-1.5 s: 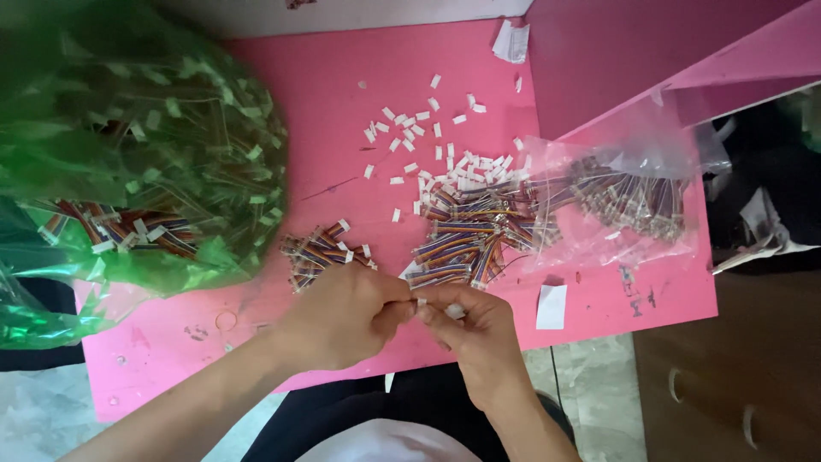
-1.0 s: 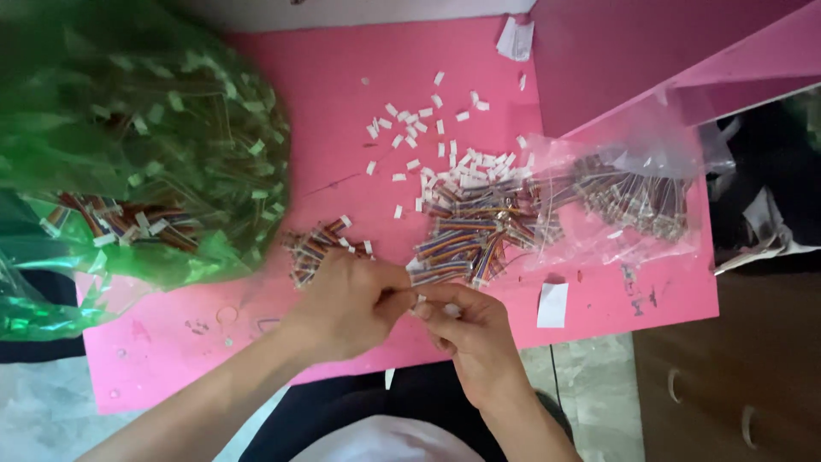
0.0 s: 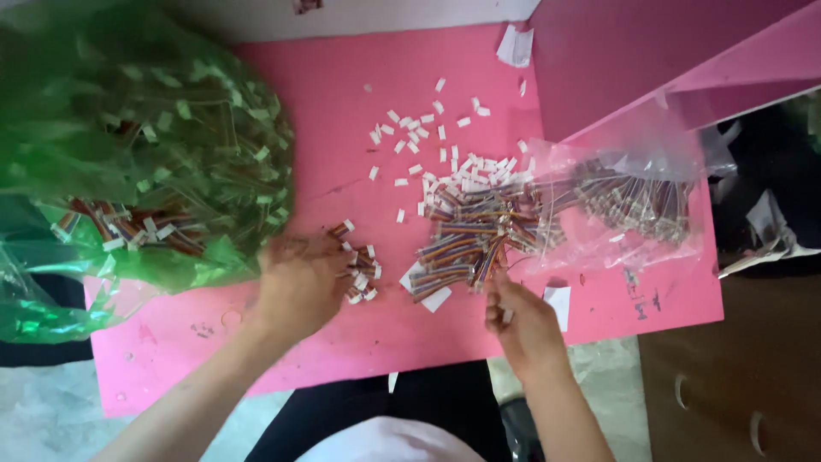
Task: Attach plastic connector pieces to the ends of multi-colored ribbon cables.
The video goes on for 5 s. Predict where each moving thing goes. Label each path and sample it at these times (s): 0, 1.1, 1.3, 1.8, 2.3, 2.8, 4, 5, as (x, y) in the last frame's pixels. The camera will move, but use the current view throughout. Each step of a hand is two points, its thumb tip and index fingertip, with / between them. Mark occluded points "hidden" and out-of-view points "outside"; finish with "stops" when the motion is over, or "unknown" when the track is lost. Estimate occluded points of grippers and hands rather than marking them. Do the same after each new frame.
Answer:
multi-colored ribbon cable: (499, 261) (426, 290) (436, 275) (424, 278) (433, 340) (430, 279) (433, 331) (423, 321)
white plastic connector: hidden hidden hidden hidden hidden (468, 299) (453, 331) (443, 319)
left hand: (354, 280)/(353, 267) (432, 266)/(447, 275) (445, 296)/(455, 293) (422, 256)/(445, 258) (454, 332)/(472, 337) (427, 290)/(440, 302) (438, 340)/(443, 356) (425, 331)/(423, 345)
right hand: (497, 283)/(488, 283) (433, 328)/(427, 332) (443, 318)/(435, 320) (453, 313)/(446, 317) (454, 286)/(436, 289) (476, 285)/(450, 265) (462, 319)/(434, 299) (466, 319)/(447, 306)

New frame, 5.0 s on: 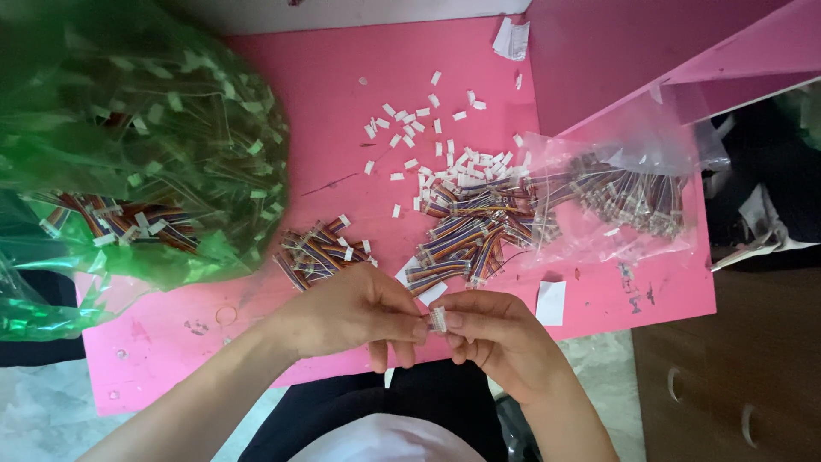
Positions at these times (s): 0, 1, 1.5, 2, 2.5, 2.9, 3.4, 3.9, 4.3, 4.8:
multi-colored ribbon cable: (418, 322) (412, 310) (419, 309) (400, 303) (350, 267) (340, 246) (327, 219) stops
multi-colored ribbon cable: hidden hidden hidden hidden hidden (442, 269) (449, 256) (418, 278) (414, 334) (424, 308)
white plastic connector: (439, 320) (435, 306) (438, 306) (429, 307) (376, 270) (368, 255) (357, 236) stops
left hand: (420, 331)/(418, 346) (415, 310)/(420, 327) (415, 312)/(415, 324) (410, 311)/(407, 319) (368, 285)/(369, 284) (424, 259)/(421, 247) (425, 275)/(430, 276) (423, 252)/(442, 255) (446, 302)/(457, 315) (423, 316)/(440, 318)
right hand: (462, 319)/(443, 306) (449, 313)/(440, 297) (448, 310)/(440, 298) (433, 318)/(430, 306) (450, 297)/(443, 290) (468, 290)/(458, 290) (449, 294)/(440, 289) (435, 321)/(425, 319) (458, 280)/(444, 277) (463, 310)/(450, 285)

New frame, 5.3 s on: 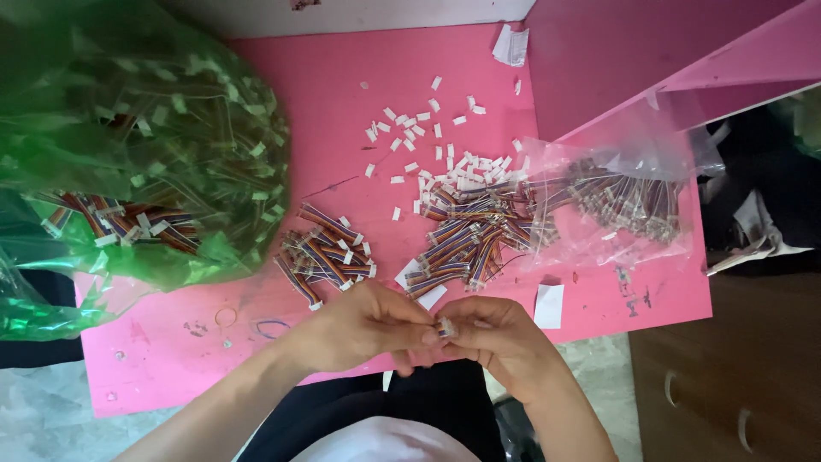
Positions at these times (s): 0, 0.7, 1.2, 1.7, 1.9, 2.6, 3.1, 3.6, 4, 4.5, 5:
multi-colored ribbon cable: (428, 331) (392, 333) (415, 321) (410, 307) (409, 305) (409, 306) (322, 277) (280, 266) stops
multi-colored ribbon cable: hidden hidden hidden hidden hidden hidden hidden (428, 265) (436, 298) (437, 286) (423, 334)
white plastic connector: (446, 327) (442, 321) (439, 319) (431, 306) (430, 307) (428, 306) (346, 283) (306, 259) stops
left hand: (430, 337)/(436, 347) (420, 330)/(422, 342) (423, 330)/(421, 338) (414, 316)/(408, 325) (420, 316)/(409, 335) (409, 318)/(402, 319) (347, 274)/(339, 280) (419, 259)/(409, 259) (438, 290)/(445, 291) (442, 286)/(452, 288) (450, 312)/(463, 319)
right hand: (456, 325)/(441, 315) (461, 320)/(446, 310) (455, 320)/(442, 309) (435, 320)/(431, 308) (433, 317)/(429, 305) (429, 315)/(426, 304) (457, 296)/(447, 284) (469, 289)/(458, 285) (444, 309)/(444, 320) (439, 321)/(436, 332) (465, 284)/(449, 287)

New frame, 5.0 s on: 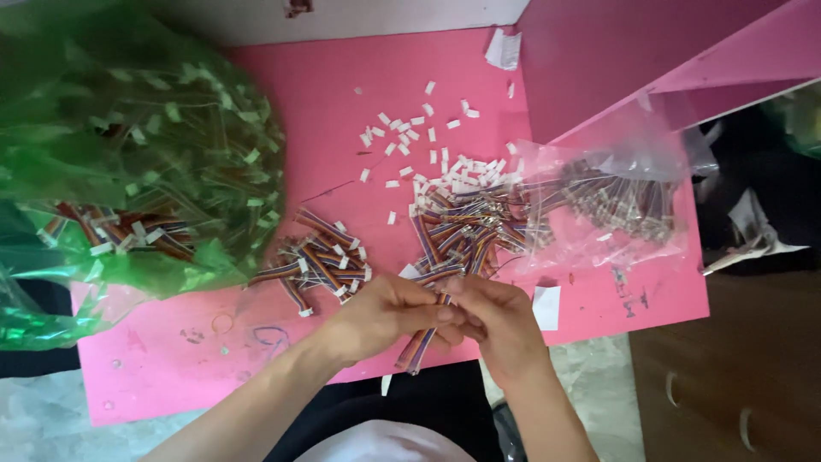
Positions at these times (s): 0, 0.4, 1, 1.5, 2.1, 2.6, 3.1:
multi-colored ribbon cable: (421, 336) (406, 332) (420, 329) (425, 334) (386, 341) (410, 329) (409, 317)
left hand: (447, 314)/(459, 320) (436, 295)/(449, 305) (419, 334)/(427, 348) (427, 341)/(436, 353) (419, 335)/(420, 348) (414, 331)/(416, 342) (423, 327)/(413, 339)
right hand: (461, 285)/(446, 289) (457, 285)/(441, 279) (451, 325)/(434, 303) (449, 327)/(432, 321) (457, 325)/(441, 317) (450, 324)/(438, 312) (434, 323)/(429, 313)

